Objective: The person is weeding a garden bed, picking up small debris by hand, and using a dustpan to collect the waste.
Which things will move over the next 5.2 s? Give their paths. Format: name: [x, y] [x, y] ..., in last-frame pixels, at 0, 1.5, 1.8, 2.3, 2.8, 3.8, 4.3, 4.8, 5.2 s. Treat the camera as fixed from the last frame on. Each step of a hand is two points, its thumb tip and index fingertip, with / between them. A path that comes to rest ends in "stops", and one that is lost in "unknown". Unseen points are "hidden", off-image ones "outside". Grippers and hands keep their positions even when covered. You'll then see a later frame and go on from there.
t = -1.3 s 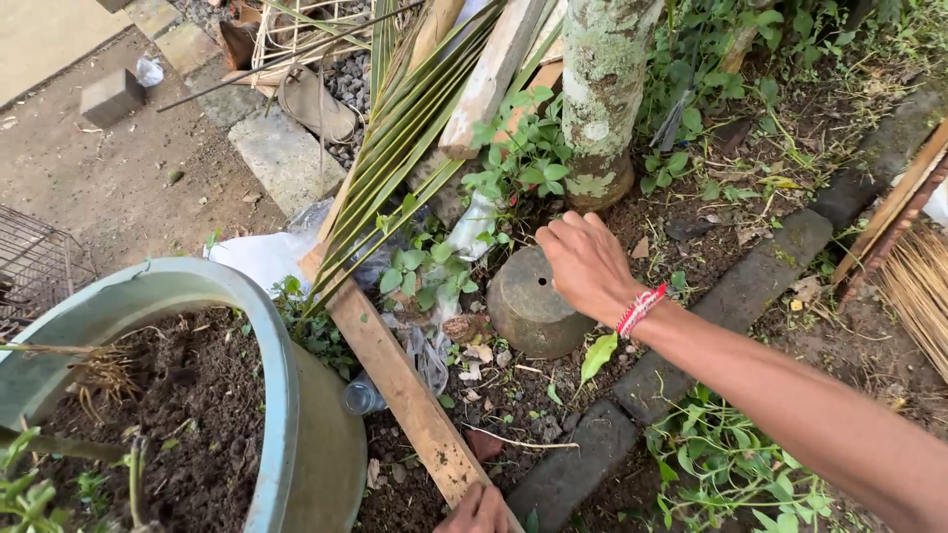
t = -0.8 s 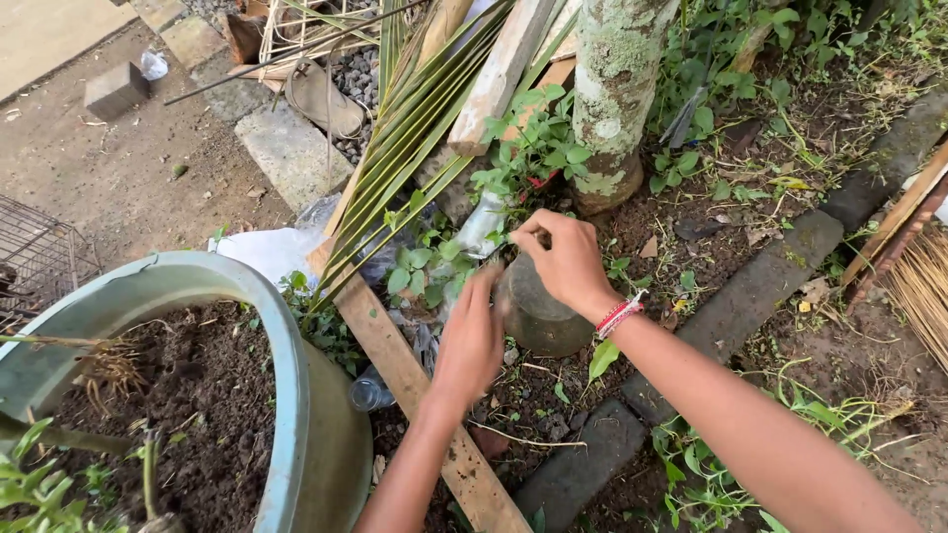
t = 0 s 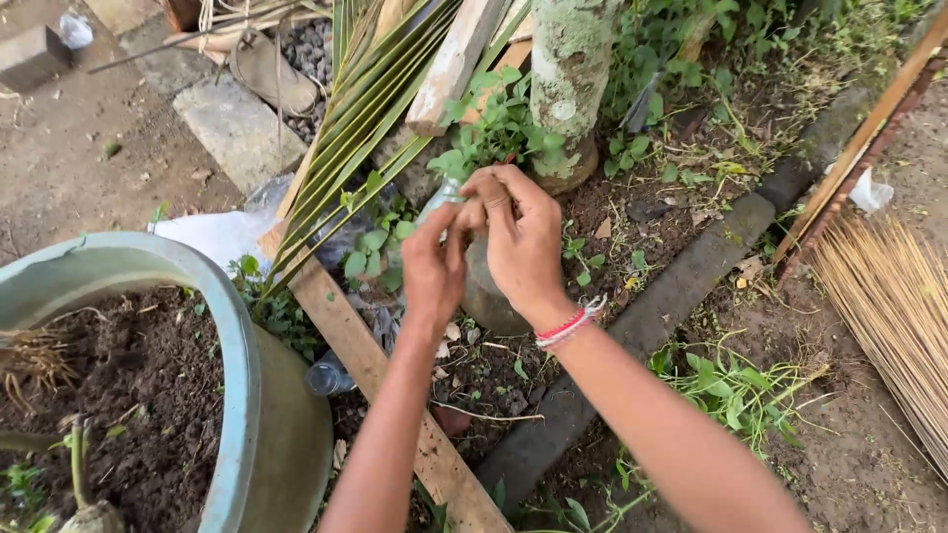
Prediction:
small green weed sprig: [638, 262] [572, 253] [591, 217] [579, 211] [627, 229] hidden hidden hidden hidden
left hand: [466, 214]/[484, 225] [543, 487]/[545, 459] stops
right hand: [482, 170]/[459, 196] [572, 260]/[567, 254] [579, 222]/[568, 228] [576, 223]/[563, 232] [634, 250]/[622, 269] [734, 282]/[718, 271] [620, 264]/[620, 253] [621, 239]/[613, 254] [635, 269]/[621, 258]

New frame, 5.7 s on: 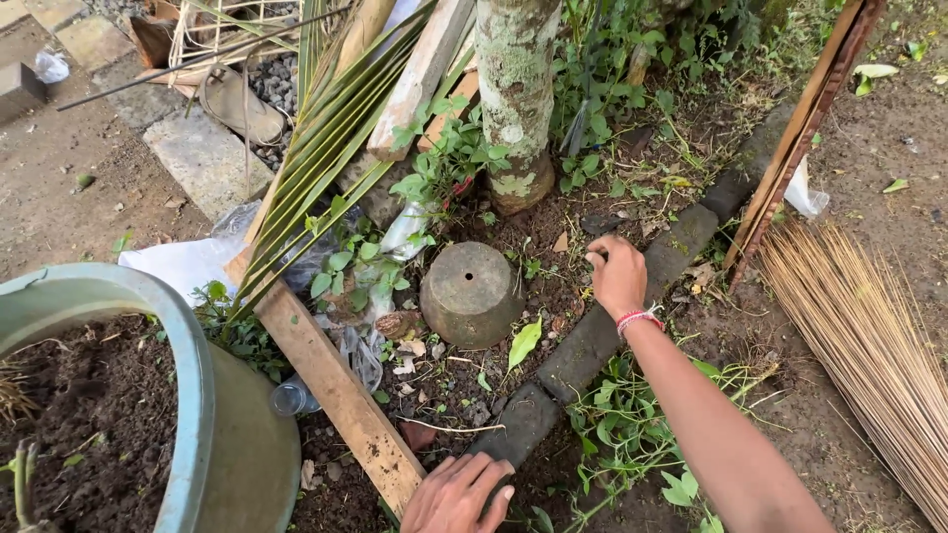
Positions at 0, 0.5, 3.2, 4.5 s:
right hand: [591, 251]/[587, 248] [603, 263]/[595, 259] [652, 175]/[636, 192] [719, 274]/[737, 219]

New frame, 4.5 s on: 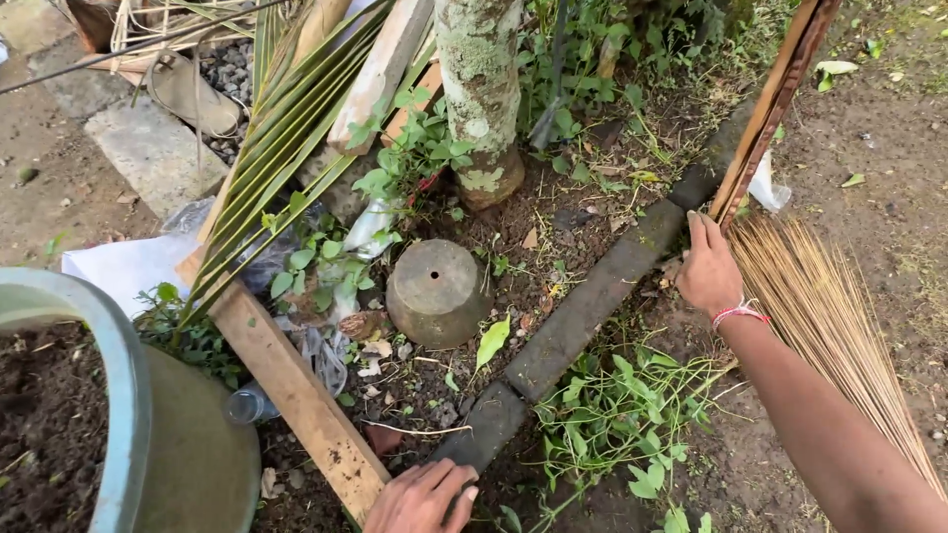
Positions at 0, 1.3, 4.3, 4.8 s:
right hand: [673, 264]/[689, 210] [676, 257]/[686, 274] [658, 271]/[671, 254] [679, 274]/[671, 272]

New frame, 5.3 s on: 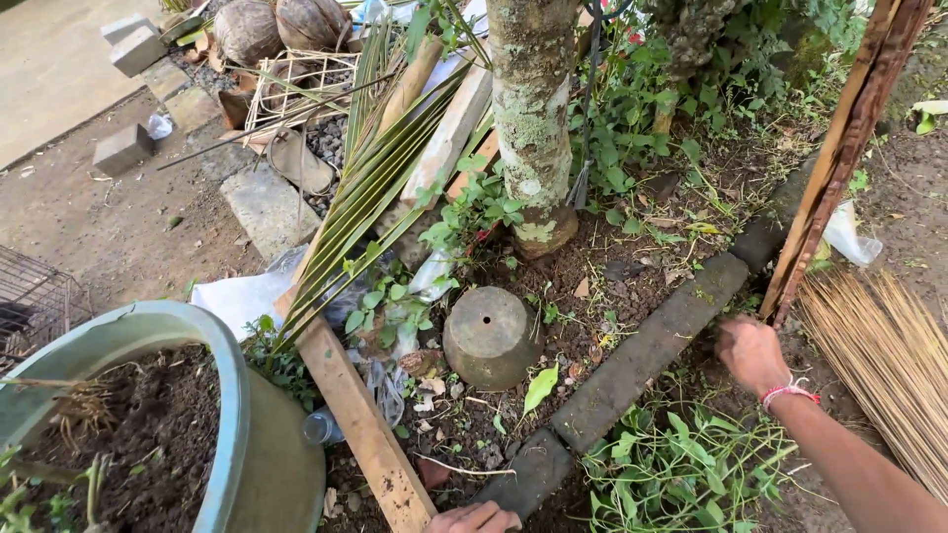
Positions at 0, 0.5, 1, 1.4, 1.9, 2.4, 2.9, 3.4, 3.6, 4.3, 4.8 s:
left hand: [519, 509]/[503, 525] [512, 525]/[516, 517] [513, 526]/[518, 526] [515, 527]/[519, 527] [521, 532]/[523, 525] [527, 531]/[529, 516] outside/[527, 524] outside/[525, 525] outside/[522, 528] outside/[526, 527] [521, 528]/[525, 519]
right hand: [733, 348]/[716, 340] [703, 379]/[703, 402] [681, 384]/[678, 368] [650, 383]/[658, 388] [643, 392]/[641, 398] [575, 320]/[578, 323] [599, 331]/[584, 332] [600, 331]/[580, 328] [600, 333]/[579, 327] [619, 317]/[611, 317] [642, 348]/[638, 355]

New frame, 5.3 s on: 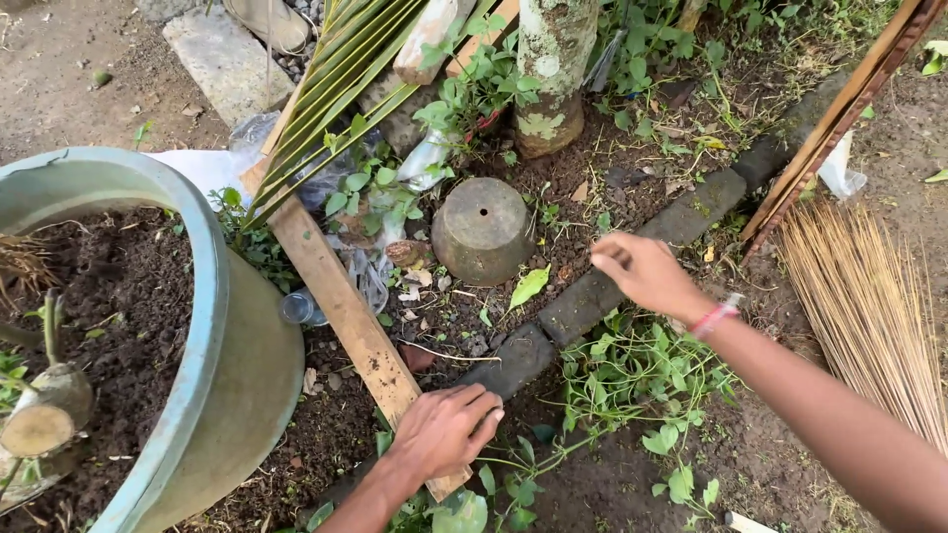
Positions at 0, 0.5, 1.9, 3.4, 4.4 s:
left hand: [494, 414]/[498, 407] [494, 416]/[496, 407] [497, 416]/[495, 412] [500, 419]/[495, 418] [420, 217]/[428, 197]
right hand: [594, 262]/[588, 255] [551, 224]/[550, 215] [542, 220]/[537, 209] [569, 221]/[555, 218] [554, 301]/[545, 292]

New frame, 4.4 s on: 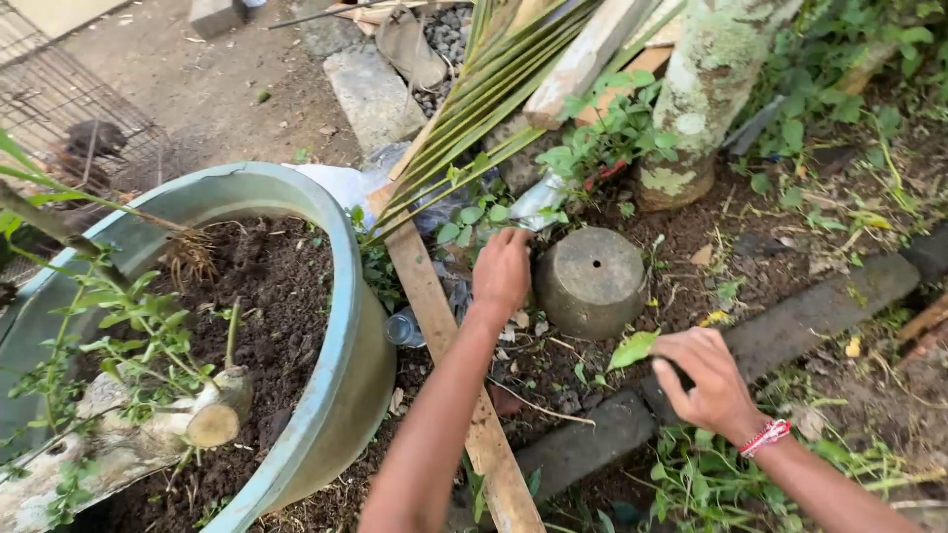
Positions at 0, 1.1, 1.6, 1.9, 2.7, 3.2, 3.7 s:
leafy green vine: [472, 222] [476, 248] [496, 289] [524, 315] [655, 362] [643, 355] [643, 311]
left hand: [520, 253]/[531, 234] [554, 232]/[558, 233] [576, 258]/[580, 259] [596, 267]/[601, 277] [620, 284]/[640, 290] [636, 276]/[658, 282] [684, 343]/[688, 358]
right hand: [654, 364]/[645, 352] [653, 346]/[648, 345] [648, 344]/[643, 343] [647, 345]/[644, 346] [687, 295]/[669, 300] [632, 180]/[630, 182] [638, 233]/[616, 234]

